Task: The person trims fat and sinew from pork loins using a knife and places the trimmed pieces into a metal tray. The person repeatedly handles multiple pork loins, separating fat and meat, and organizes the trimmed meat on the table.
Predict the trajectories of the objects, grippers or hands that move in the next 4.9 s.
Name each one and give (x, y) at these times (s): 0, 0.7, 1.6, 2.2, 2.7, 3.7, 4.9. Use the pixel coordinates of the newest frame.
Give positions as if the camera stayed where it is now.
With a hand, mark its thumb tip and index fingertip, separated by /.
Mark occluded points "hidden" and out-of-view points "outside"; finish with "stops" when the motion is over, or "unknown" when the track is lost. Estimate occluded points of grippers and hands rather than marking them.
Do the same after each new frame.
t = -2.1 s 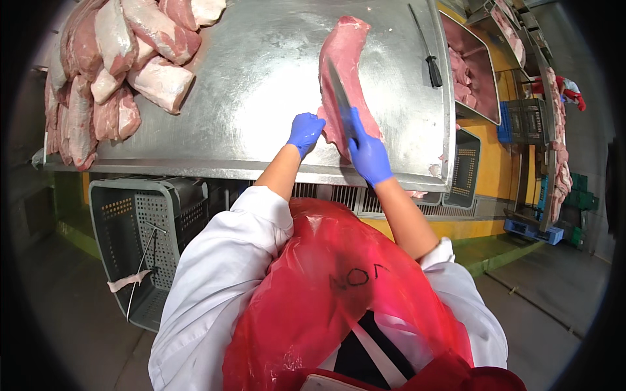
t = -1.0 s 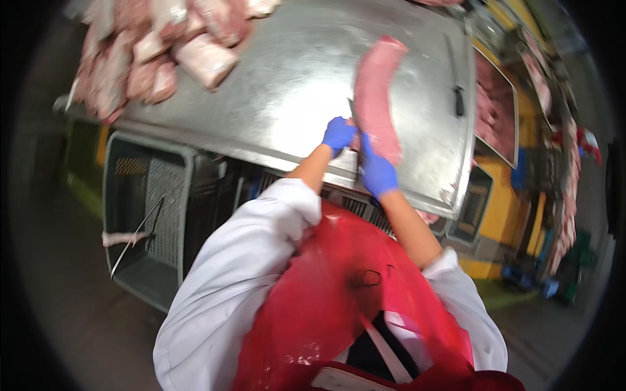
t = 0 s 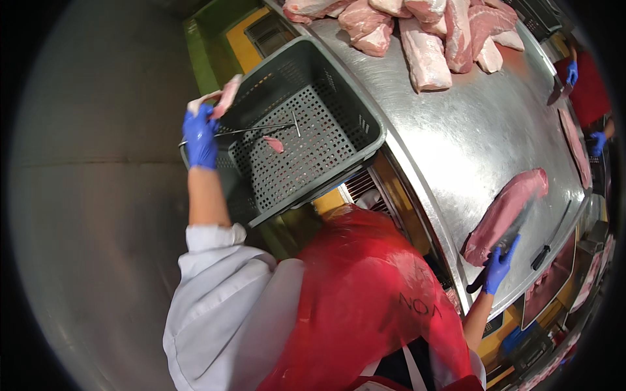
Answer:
large black-handled knife: (507, 239) (522, 177) (489, 301) (504, 278) (499, 260) (492, 288) (535, 211)
lean trimmed pork loin: (503, 213) (502, 196) (517, 191) hidden hidden hidden hidden
fat-capped pork loin: outside outside outside outside (416, 7) (448, 160) (498, 191)
pale strip of fat: (217, 98) (314, 203) hidden hidden hidden hidden hidden
left hand: (207, 104)/(212, 98) (477, 227)/(490, 190) (534, 211)/(530, 192) (489, 43)/(470, 19) (442, 8)/(425, 3) (492, 148)/(484, 117) (530, 194)/(543, 186)
right hand: (497, 250)/(517, 237) (520, 198)/(526, 176) (484, 305)/(499, 300) (494, 288)/(510, 284) (484, 272)/(499, 267) (476, 300)/(492, 295) (531, 212)/(543, 214)

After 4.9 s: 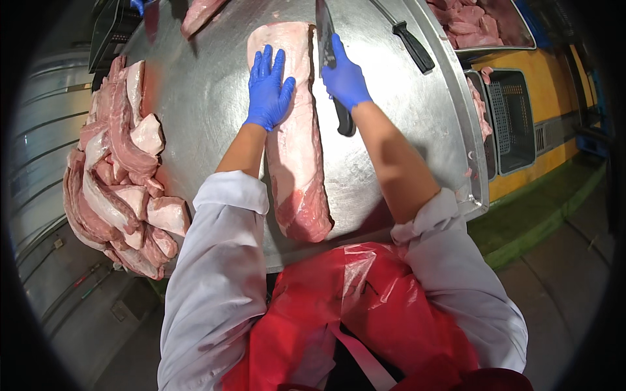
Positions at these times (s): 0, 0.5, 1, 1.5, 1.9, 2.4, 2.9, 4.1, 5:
large black-handled knife: (330, 57) (318, 61) (322, 154) (331, 178) (356, 256) (450, 221) (416, 144) (301, 93) (285, 215)
fat-capped pork loin: (292, 135) (293, 131) (289, 127) (293, 134) (301, 141) (290, 151) (290, 127) (285, 138) (280, 162)
long strip of red meat: hidden hidden hidden hidden hidden (322, 142) (272, 92) (268, 130) (195, 193)
left hand: (294, 79)/(281, 50) (294, 79)/(277, 49) (286, 66)/(265, 41) (292, 140)/(276, 109) (301, 131)/(280, 100) (266, 151)/(278, 135) (266, 92)/(263, 95) (270, 140)/(264, 140) (161, 190)/(165, 180)
right hand: (328, 68)/(337, 36) (309, 57)/(310, 28) (323, 156)/(321, 116) (331, 183)/(329, 147) (365, 267)/(360, 236) (451, 245)/(462, 207) (422, 165)/(424, 123) (300, 97)/(291, 64) (285, 217)/(262, 192)

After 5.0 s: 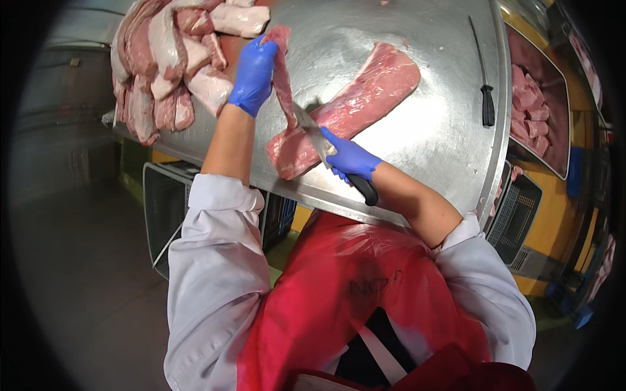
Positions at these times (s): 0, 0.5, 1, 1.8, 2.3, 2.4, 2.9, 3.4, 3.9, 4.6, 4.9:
large black-handled knife: (326, 150) (300, 138) (353, 146) (303, 131) (313, 179) (320, 190) (326, 157) (305, 132) (276, 140) (309, 125) (326, 129)
long strip of red meat: (282, 73) (274, 53) (158, 231) (198, 229) stops
short pork end trimming: hidden hidden hidden (301, 139) (286, 147) (278, 146) (161, 241) (190, 247) stops
left hand: (277, 42)/(285, 40) (186, 29)/(199, 19) (133, 233)/(125, 227) (285, 136)/(283, 134) (258, 131)/(260, 133) (246, 138)/(250, 138) (161, 246)/(158, 244) (285, 166)/(279, 164) (271, 156)/(266, 154) (264, 152)/(260, 145) (252, 168)/(249, 161)
right hand: (326, 150)/(321, 120) (304, 150)/(302, 122) (355, 161)/(360, 126) (305, 141)/(309, 111) (312, 178)/(299, 153) (319, 192)/(302, 165) (337, 170)/(321, 140) (319, 146)/(303, 118) (292, 147)/(270, 131) (326, 118)/(295, 126) (344, 121)/(317, 129)

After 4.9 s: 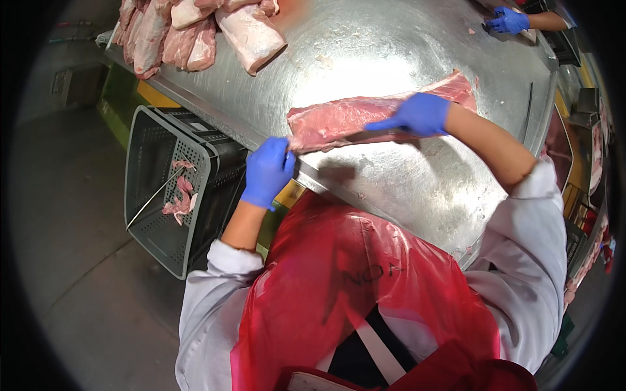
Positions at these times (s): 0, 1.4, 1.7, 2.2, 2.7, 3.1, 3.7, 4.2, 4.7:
large black-handled knife: (379, 135) (447, 137) (436, 147) (477, 196) (471, 143) (453, 131) (422, 178) (430, 127) (400, 154)
fat-capped pork loin: (381, 117) (401, 127) (397, 129) (412, 136) (416, 129) (422, 144) (414, 132) stops
long fatty sinew strip: hidden (428, 96) (428, 96) (451, 99) (444, 90) (455, 101) (455, 127) (459, 127) (472, 139)
left hand: (286, 151)/(285, 143) (363, 157)/(376, 131) (363, 153)/(379, 129) (448, 122)/(438, 105) (445, 96)/(435, 94) (460, 107)/(455, 103) (481, 132)/(481, 129) (502, 151)/(502, 142) (527, 180)/(529, 170)
right hand: (400, 135)/(370, 132) (448, 140)/(464, 119) (438, 149)/(454, 125) (466, 212)/(489, 191) (466, 151)/(482, 138) (451, 141)/(464, 121) (423, 171)/(432, 151) (418, 161)/(423, 149) (401, 147)/(410, 129)

